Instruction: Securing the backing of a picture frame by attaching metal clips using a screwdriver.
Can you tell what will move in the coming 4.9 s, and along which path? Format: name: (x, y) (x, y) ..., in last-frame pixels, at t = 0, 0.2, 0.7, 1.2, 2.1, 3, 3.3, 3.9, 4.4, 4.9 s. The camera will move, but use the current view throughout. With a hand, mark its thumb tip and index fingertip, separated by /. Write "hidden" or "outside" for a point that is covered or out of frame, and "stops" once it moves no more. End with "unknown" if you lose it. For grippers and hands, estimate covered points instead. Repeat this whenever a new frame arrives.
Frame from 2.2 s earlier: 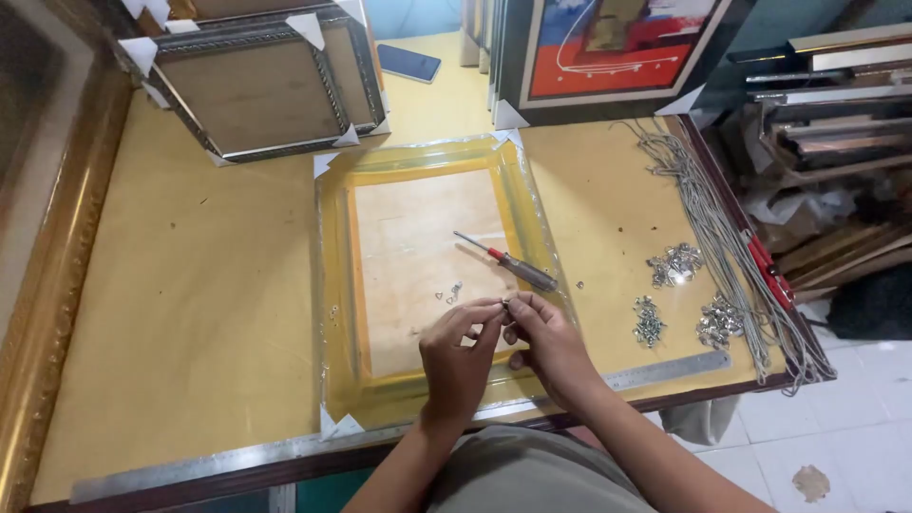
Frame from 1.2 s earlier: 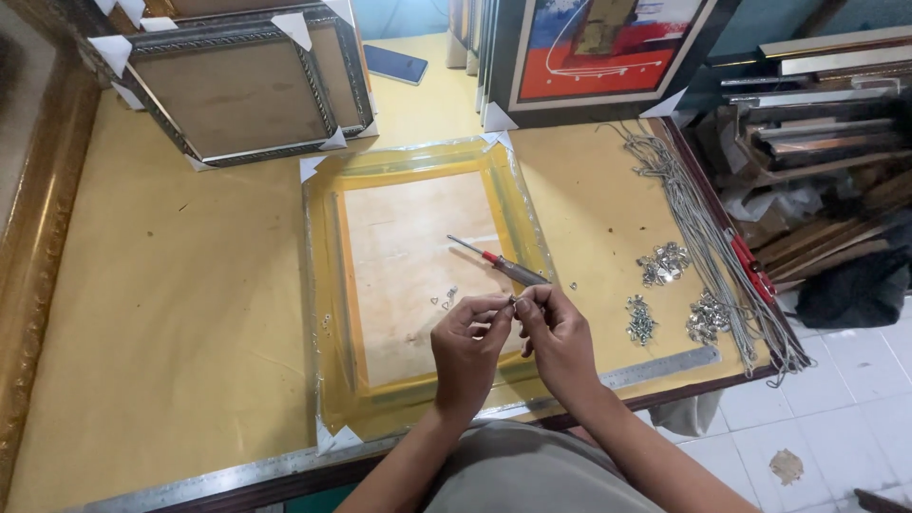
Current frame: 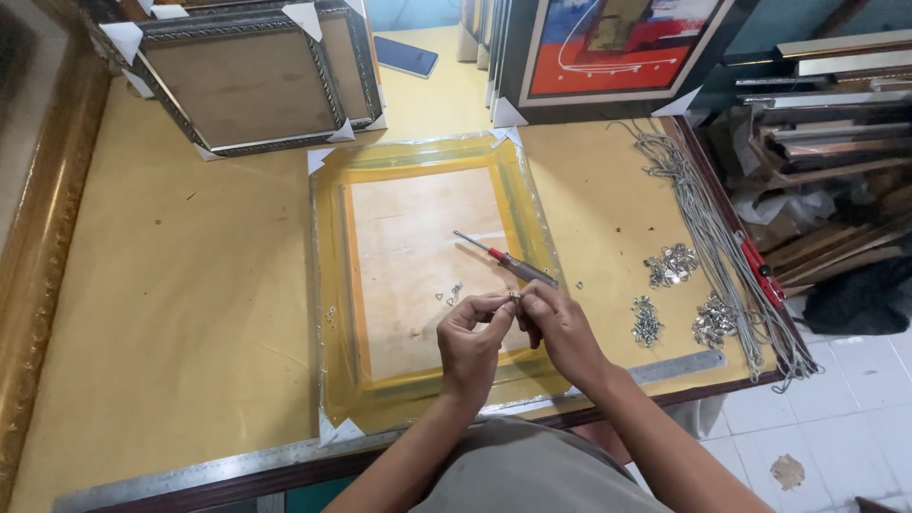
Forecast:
screwdriver with red collar and clear grey handle: (506, 259) (506, 259) (506, 259) (506, 259) (506, 259) (508, 248) (426, 297) (377, 329) (335, 323) (329, 322)
small metal screw: (516, 298) (517, 300) (511, 297) (516, 304) (507, 305) (395, 323) (324, 325) (324, 314) (319, 317) (315, 317)
left hand: (512, 304)/(510, 300) (514, 309)/(512, 301) (511, 305)/(508, 295) (518, 313)/(515, 302) (506, 315)/(503, 306) (393, 327)/(392, 319) (325, 336)/(323, 327) (319, 320)/(320, 312) (310, 323)/(313, 313) (308, 322)/(312, 313)
right hand: (524, 295)/(516, 318) (524, 297)/(524, 321) (518, 298)/(520, 314) (525, 295)/(520, 310) (516, 306)/(511, 318) (529, 260)/(521, 242) (445, 311)/(435, 286) (393, 348)/(384, 319) (339, 335)/(330, 320) (333, 336)/(322, 320)

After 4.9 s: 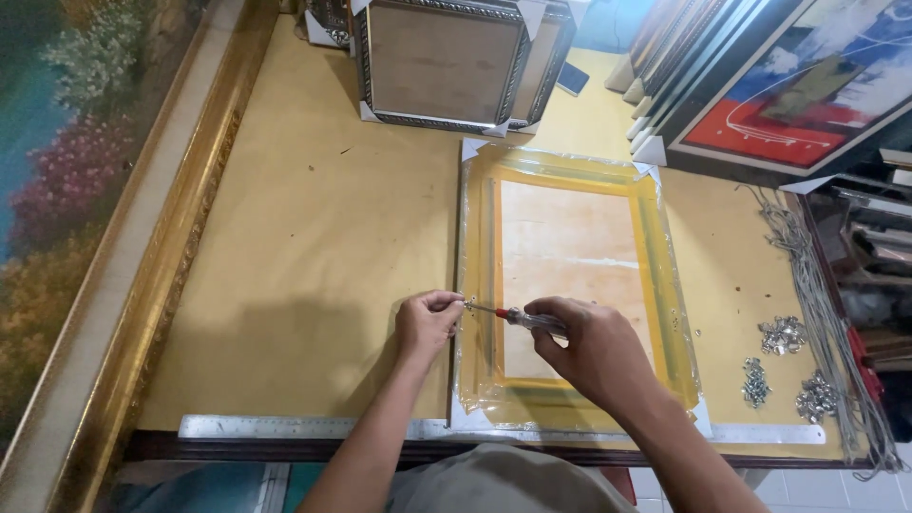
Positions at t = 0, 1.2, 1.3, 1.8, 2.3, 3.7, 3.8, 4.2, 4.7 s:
screwdriver with red collar and clear grey handle: (517, 316) (508, 281) (508, 281) (509, 281) (507, 292) stops
right hand: (539, 333)/(528, 314) (527, 288)/(506, 282) (526, 287)/(504, 283) (530, 288)/(507, 284) (524, 298)/(504, 299) (520, 290)/(500, 294) (518, 291)/(498, 295) (505, 292)/(500, 289) (515, 298)/(500, 296)

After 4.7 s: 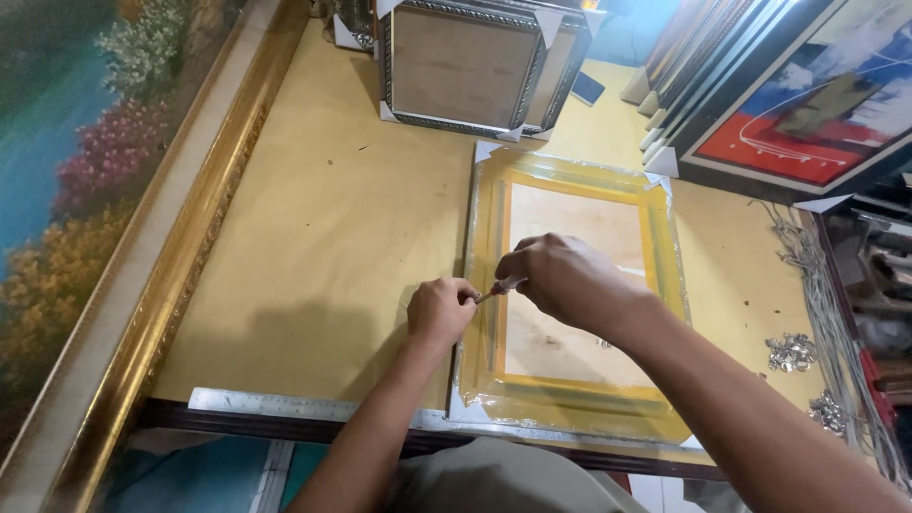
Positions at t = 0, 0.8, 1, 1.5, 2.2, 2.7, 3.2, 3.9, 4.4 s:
left hand: (466, 301)/(475, 299) (468, 313)/(470, 306) (468, 315)/(470, 307) (471, 322)/(474, 314) stops
right hand: (518, 290)/(504, 287) (513, 280)/(513, 288) (505, 271)/(531, 288) (518, 271)/(532, 284) (494, 266)/(524, 280) (508, 272)/(528, 282) (509, 270)/(517, 291) (494, 270)/(531, 281) (507, 269)/(515, 280)

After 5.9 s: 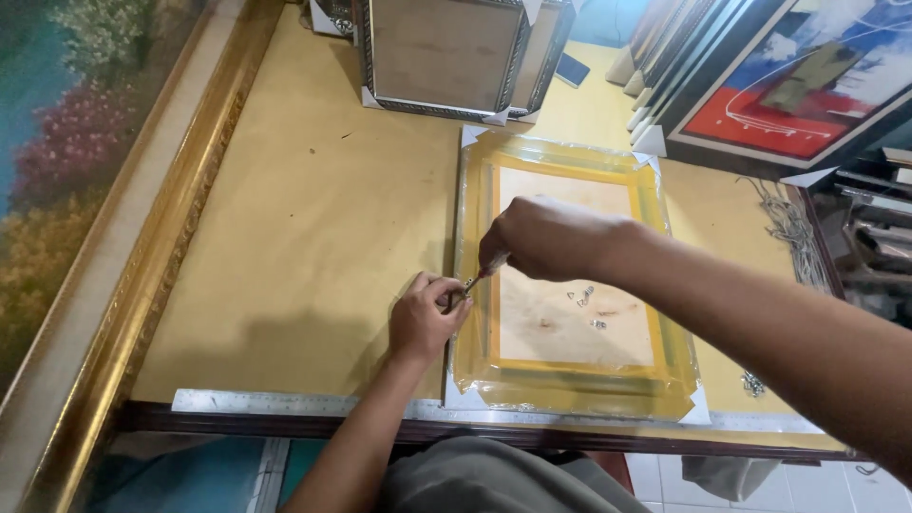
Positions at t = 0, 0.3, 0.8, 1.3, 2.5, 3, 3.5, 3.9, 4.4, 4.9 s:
screwdriver with red collar and clear grey handle: (492, 265) (490, 266) (490, 268) (492, 271) (505, 269) (507, 274) (504, 273) (513, 262) (522, 263) (509, 262)
left hand: (462, 302)/(461, 290) (460, 301)/(461, 290) (458, 292)/(462, 291) (454, 285)/(457, 292) (464, 285)/(470, 291) (464, 288)/(468, 294) (460, 287)/(467, 296) (464, 286)/(470, 284) (474, 300)/(473, 292) (484, 303)/(478, 298)
right hand: (507, 257)/(489, 265) (490, 243)/(504, 264) (509, 253)/(488, 265) (495, 274)/(499, 260) (520, 267)/(505, 266) (508, 262)/(514, 273) (514, 264)/(508, 268) (544, 262)/(516, 248) (520, 247)/(529, 243) (511, 250)/(501, 261)

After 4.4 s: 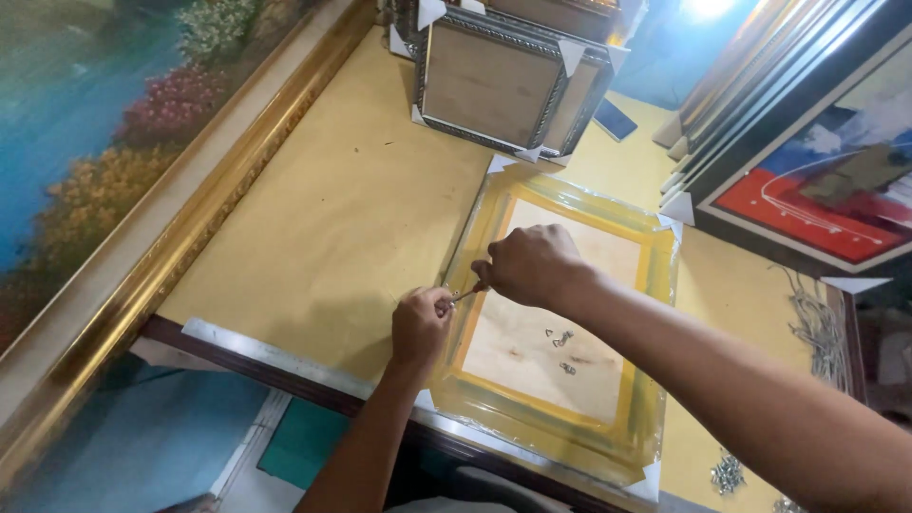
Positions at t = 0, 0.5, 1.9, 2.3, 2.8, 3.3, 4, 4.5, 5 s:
screwdriver with red collar and clear grey handle: (486, 282) (480, 280) (474, 275) (471, 277) (463, 280) (466, 277) (470, 279) (471, 282) (461, 282)
left hand: (451, 310)/(452, 303) (458, 315)/(454, 309) (456, 310)/(444, 282) stops
right hand: (484, 267)/(501, 267) (483, 270)/(475, 278) (496, 276)/(476, 271) (471, 256)/(487, 278) (471, 272)/(468, 281) (455, 283)/(464, 251) (474, 278)/(471, 255) (473, 268)/(482, 289) (462, 271)/(477, 276)

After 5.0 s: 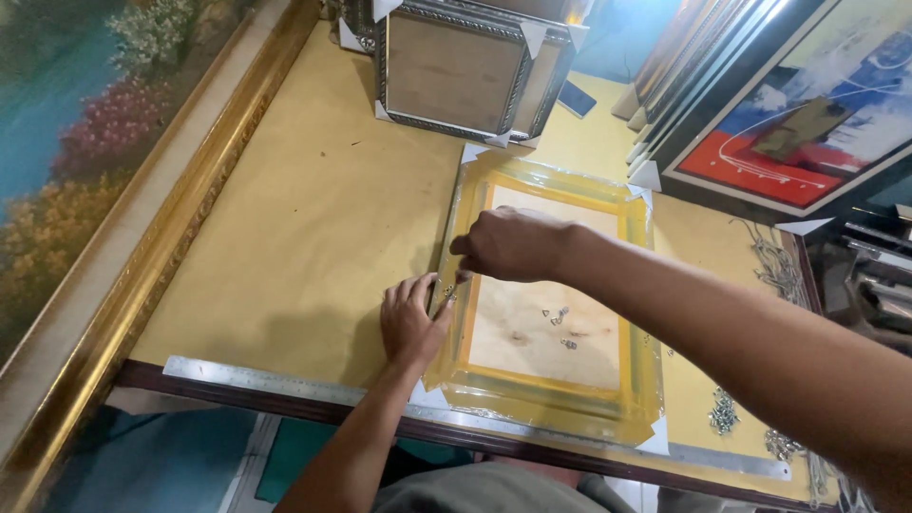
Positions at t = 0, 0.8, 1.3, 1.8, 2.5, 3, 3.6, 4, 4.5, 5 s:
right hand: (467, 263)/(480, 266) (467, 251)/(485, 271) (476, 270)/(472, 278) (502, 253)/(490, 249) (488, 249)/(491, 256) (462, 265)/(486, 271) (467, 249)/(491, 264) (479, 265)/(477, 274) (496, 264)/(472, 254) (469, 247)/(485, 259)

